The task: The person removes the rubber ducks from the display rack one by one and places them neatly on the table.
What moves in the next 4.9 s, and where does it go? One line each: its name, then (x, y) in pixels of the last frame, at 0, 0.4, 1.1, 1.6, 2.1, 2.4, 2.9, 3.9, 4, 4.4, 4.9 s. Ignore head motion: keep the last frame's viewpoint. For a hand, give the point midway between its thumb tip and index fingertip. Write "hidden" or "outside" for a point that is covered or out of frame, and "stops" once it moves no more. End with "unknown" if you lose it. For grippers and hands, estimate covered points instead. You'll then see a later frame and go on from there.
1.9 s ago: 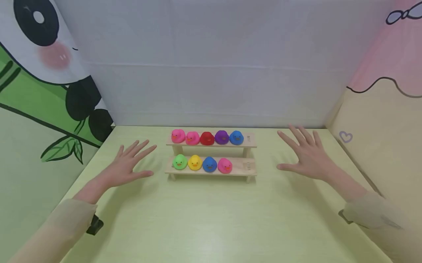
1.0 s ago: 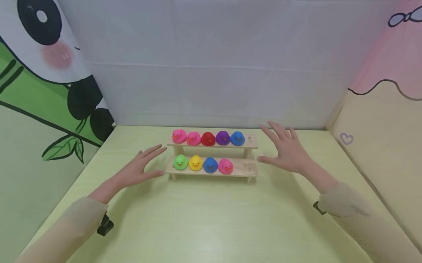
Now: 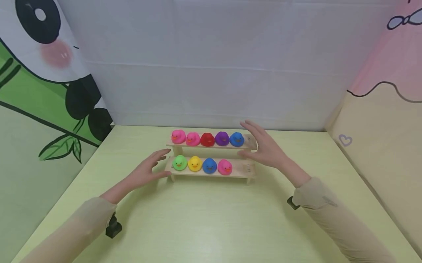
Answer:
blue rubber duck: (237, 140) (237, 140) (237, 140) (237, 139) (237, 138) (240, 137) (251, 131) (267, 140) (267, 142) (264, 148) (263, 153)
right hand: (234, 138) (231, 135) (230, 137) (231, 137) (231, 137) (234, 135) (245, 129) (262, 139) (261, 141) (258, 147) (259, 151)

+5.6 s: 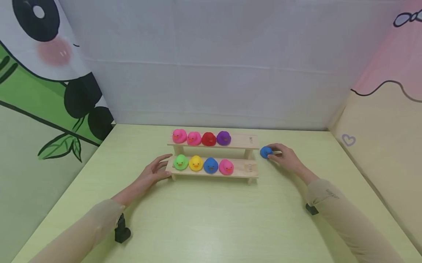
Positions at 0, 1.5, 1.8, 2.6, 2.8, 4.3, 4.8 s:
right hand: (261, 151) (261, 150) (262, 149) (264, 139) (264, 135) (228, 129) (218, 136)

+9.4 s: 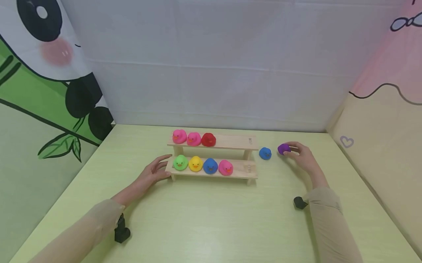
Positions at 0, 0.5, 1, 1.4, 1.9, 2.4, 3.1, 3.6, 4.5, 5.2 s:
right hand: (278, 148) (277, 153) (277, 154) (277, 154) (279, 153) (279, 152) (280, 147) (278, 140) (248, 123) (212, 131)

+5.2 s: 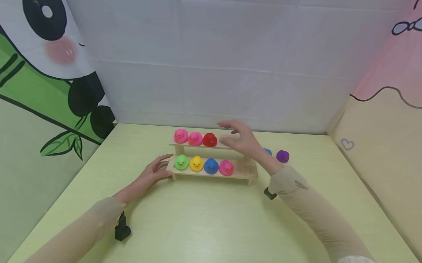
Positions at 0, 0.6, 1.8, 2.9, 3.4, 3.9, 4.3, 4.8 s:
red rubber duck: (210, 140) (210, 140) (213, 138) (238, 137) (251, 136) (264, 137) (278, 138) (291, 141)
right hand: (214, 131) (204, 138) (206, 137) (233, 137) (246, 136) (259, 136) (273, 138) (286, 140)

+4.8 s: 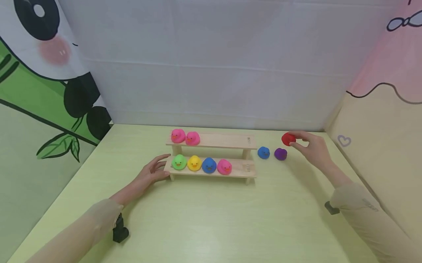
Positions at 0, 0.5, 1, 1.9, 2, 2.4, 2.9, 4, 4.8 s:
red rubber duck: (289, 139) (295, 143) (299, 149) (298, 156) stops
right hand: (283, 138) (290, 142) (294, 148) (293, 155) (293, 154) (293, 154) (291, 151) (254, 115) (202, 123)

